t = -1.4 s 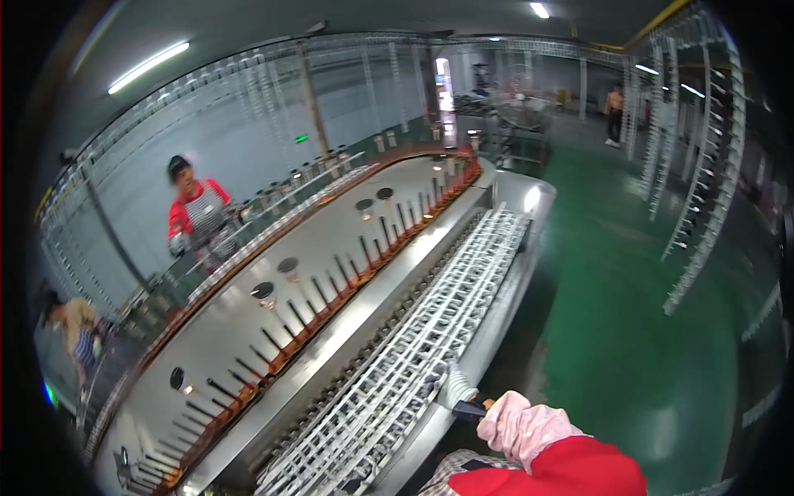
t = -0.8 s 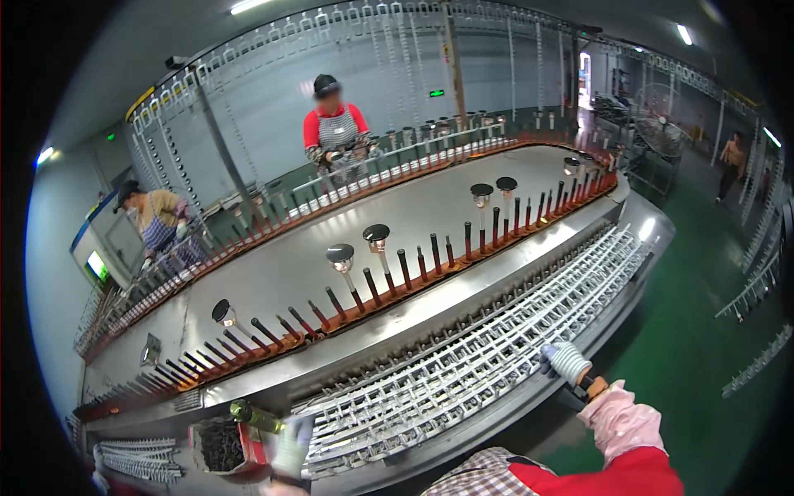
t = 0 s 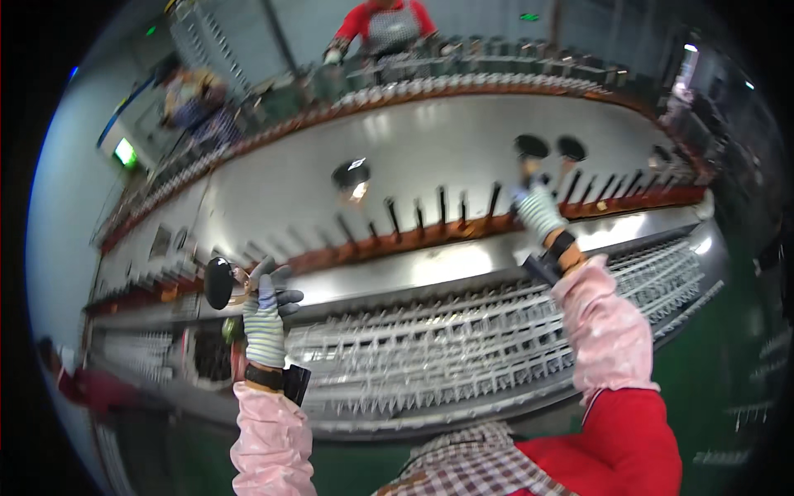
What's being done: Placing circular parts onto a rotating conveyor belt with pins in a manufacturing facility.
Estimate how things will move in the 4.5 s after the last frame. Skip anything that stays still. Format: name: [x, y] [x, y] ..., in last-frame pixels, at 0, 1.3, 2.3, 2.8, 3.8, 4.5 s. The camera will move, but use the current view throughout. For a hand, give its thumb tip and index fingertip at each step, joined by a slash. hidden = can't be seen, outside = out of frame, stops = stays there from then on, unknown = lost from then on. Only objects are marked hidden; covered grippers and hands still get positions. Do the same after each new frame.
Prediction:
long metal rack bar: [509, 399] [488, 376] [515, 407] [492, 401] [507, 392] [516, 392]
black circular part: [222, 281] [322, 400] [313, 420] [299, 420] stops
black circular part: [531, 148] [346, 415] [356, 417] [342, 413] [339, 409] [333, 410]
black circular part: hidden [572, 147] [537, 149] [419, 409] [418, 399] [417, 408]
black circular part: hidden hidden hidden [604, 213] [604, 213] [576, 314]
left hand: [264, 271]/[271, 263] [359, 387]/[356, 384] [335, 421]/[322, 411] [333, 411]/[327, 410] [329, 408]/[326, 405] [298, 422]/[296, 414]
right hand: [510, 189]/[516, 184] [380, 392]/[386, 389] [487, 183]/[490, 180] [419, 402]/[413, 391] [532, 215]/[543, 198] [487, 288]/[486, 280]

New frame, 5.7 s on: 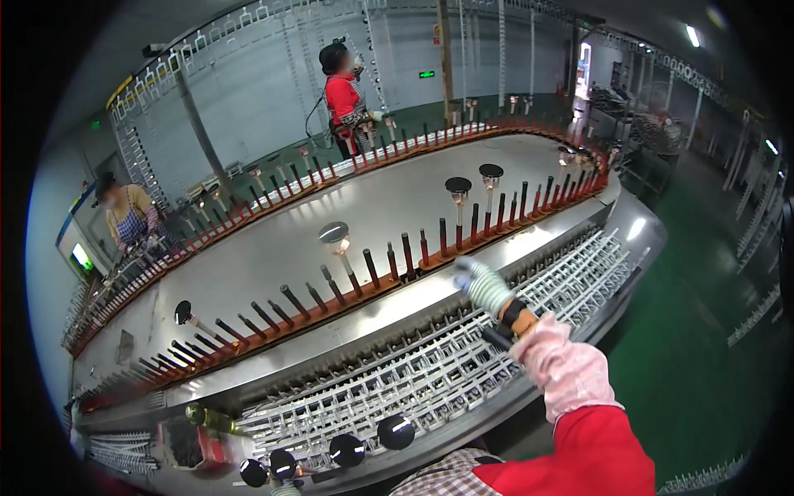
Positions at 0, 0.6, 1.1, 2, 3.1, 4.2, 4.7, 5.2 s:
long metal rack bar: [447, 418] [458, 449] [457, 438] [461, 426] [448, 409] [423, 457] [432, 425] [431, 420]
black circular part: [253, 472] outside [248, 487] [249, 484] [230, 465] outside [218, 461] [218, 472]
black circular part: [283, 464] outside [280, 482] [277, 478] [258, 458] [234, 495] [239, 457] [240, 467]
black circular part: [347, 450] [338, 493] [350, 474] [339, 470] [313, 447] outside [283, 454] [282, 459]
black circular part: [396, 432] [398, 474] [411, 449] [396, 449] [374, 432] [338, 484] [340, 443] [339, 446]
black circular part: [458, 186] [455, 194] [473, 329] [442, 426] [418, 406] [369, 469] [375, 427] [372, 428]
black circular part: hidden hidden [542, 161] [542, 161] [478, 382] [433, 449] [430, 412] [423, 411]
black circular part: hidden hidden hidden hidden [541, 155] [485, 157] [523, 369] [495, 373]
left hand: [286, 472]/[287, 469] outside [407, 468]/[388, 453] [383, 465]/[379, 465] [367, 448]/[364, 444] [329, 477]/[321, 474] [341, 452]/[340, 449] [331, 450]/[337, 452]
right hand: [462, 281]/[462, 263] [430, 223]/[429, 221] [441, 370]/[436, 358] [494, 242]/[498, 225] [467, 397]/[464, 399] [459, 191]/[457, 191] [495, 393]/[484, 381] [493, 396]/[484, 390]

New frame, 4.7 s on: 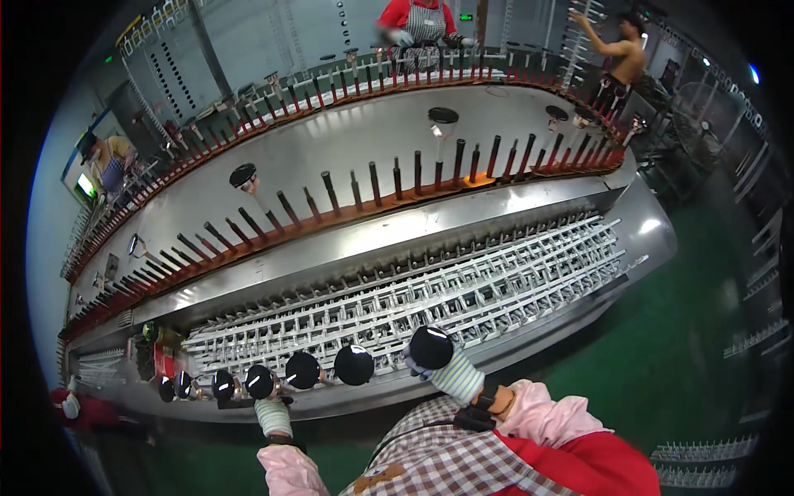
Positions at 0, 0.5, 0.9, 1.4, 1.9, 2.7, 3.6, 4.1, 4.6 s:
long metal rack bar: [366, 376] [364, 371] [350, 387] [334, 405] [339, 384] [332, 420] [366, 359] [355, 358] [324, 415]
black circular part: [166, 388] [164, 398] [160, 404] [144, 415] [149, 411] [156, 418] [154, 399] [154, 394] [138, 431]
black circular part: [185, 384] [183, 394] [178, 401] [161, 414] [166, 408] [170, 421] [172, 393] [171, 390] [153, 431]
black circular part: [223, 384] [220, 389] [212, 402] [193, 418] [200, 407] [202, 423] [203, 388] [200, 387] [176, 433]
black circular part: [259, 381] [254, 382] [243, 399] [223, 417] [231, 404] [229, 425] [234, 384] [227, 383] [197, 430]
black circular part: [301, 370] [295, 369] [279, 392] [261, 410] [267, 393] [262, 421] [268, 372] [259, 374] [223, 424]
black circular part: [354, 365] [343, 363] [326, 385] [310, 404] [315, 385] [310, 416] [322, 368] [309, 369] [268, 424]
black circular part: [431, 347] [399, 343] [377, 367] [367, 385] [367, 364] [361, 403] [378, 346] [360, 350] [311, 406]
black circular part: [557, 114] [557, 114] [557, 114] [512, 89] [443, 339] [412, 398] [439, 334] [411, 342] [353, 404]
black circular part: hidden hidden hidden hidden [568, 108] [533, 117] [497, 310] [467, 321] [412, 381]
black circular part: hidden hidden hidden hidden hidden hidden [633, 114] [633, 114] [552, 104]
left hand: [275, 389]/[275, 386] [264, 386]/[270, 388] [253, 394]/[255, 389] [242, 407]/[241, 403] [246, 396]/[250, 394] [256, 421]/[241, 421] [392, 361]/[394, 348] [373, 371]/[368, 364] [327, 415]/[324, 410]
right hand: [412, 361]/[405, 346] [411, 363]/[405, 354] [483, 174]/[493, 158] [436, 145]/[432, 147] [435, 362]/[425, 347] [513, 157]/[520, 151] [476, 328]/[471, 318] [518, 221]/[514, 209] [490, 147]/[492, 148]

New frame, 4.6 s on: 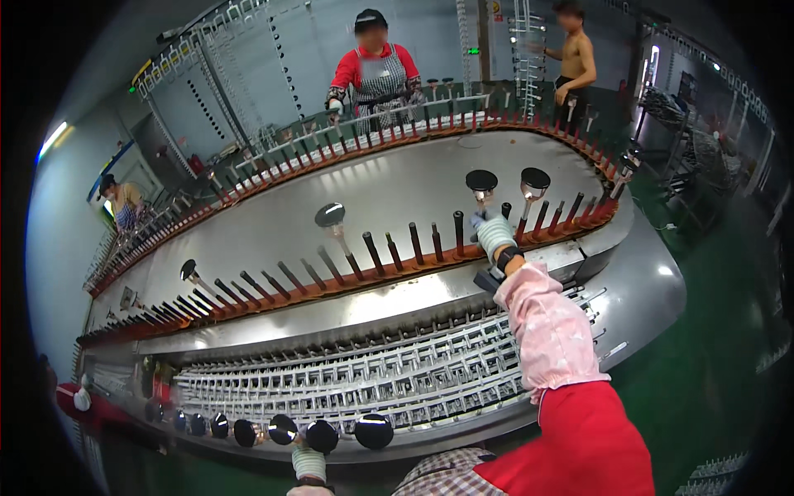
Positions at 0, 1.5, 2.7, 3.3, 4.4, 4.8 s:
long metal rack bar: [304, 439] [329, 409] [348, 417] [327, 424] [352, 431] [345, 415]
black circular part: [150, 412] [165, 394] [166, 391] [144, 412] hidden hidden
black circular part: [163, 415] [176, 395] [178, 395] [156, 415] hidden hidden
black circular part: [180, 422] [195, 400] [193, 399] [171, 418] hidden hidden
black circular part: [197, 424] [213, 402] [208, 403] [188, 420] [218, 396] [198, 386]
black circular part: [218, 425] [233, 401] [228, 403] [208, 420] [236, 402] [212, 390]
black circular part: [244, 433] [255, 404] [249, 408] [229, 424] [257, 411] [231, 394]
black circular part: [282, 429] [290, 401] [285, 407] [263, 420] [292, 414] [252, 400]
black circular part: [321, 436] [328, 405] [323, 414] [302, 423] [332, 423] [288, 400]
black circular part: [373, 430] [378, 400] [376, 407] [352, 414] [387, 422] [330, 405]
black circular part: [481, 181] [457, 409] [430, 397] [405, 400] [444, 415] [384, 402]
black circular part: hidden [573, 170] [493, 385] [475, 382] [508, 409] [427, 398]
black circular part: hidden hidden [527, 167] [527, 167] [512, 156] [582, 350]
left hand: [306, 440]/[305, 435] [308, 401]/[319, 402] [322, 413]/[327, 412] [311, 419]/[313, 417] [324, 419]/[325, 416] [326, 405]/[325, 403]
right hand: [465, 216]/[472, 215] [446, 405]/[442, 398] [490, 401]/[484, 386] [473, 399]/[469, 387] [492, 201]/[488, 197] [550, 368]/[548, 355]

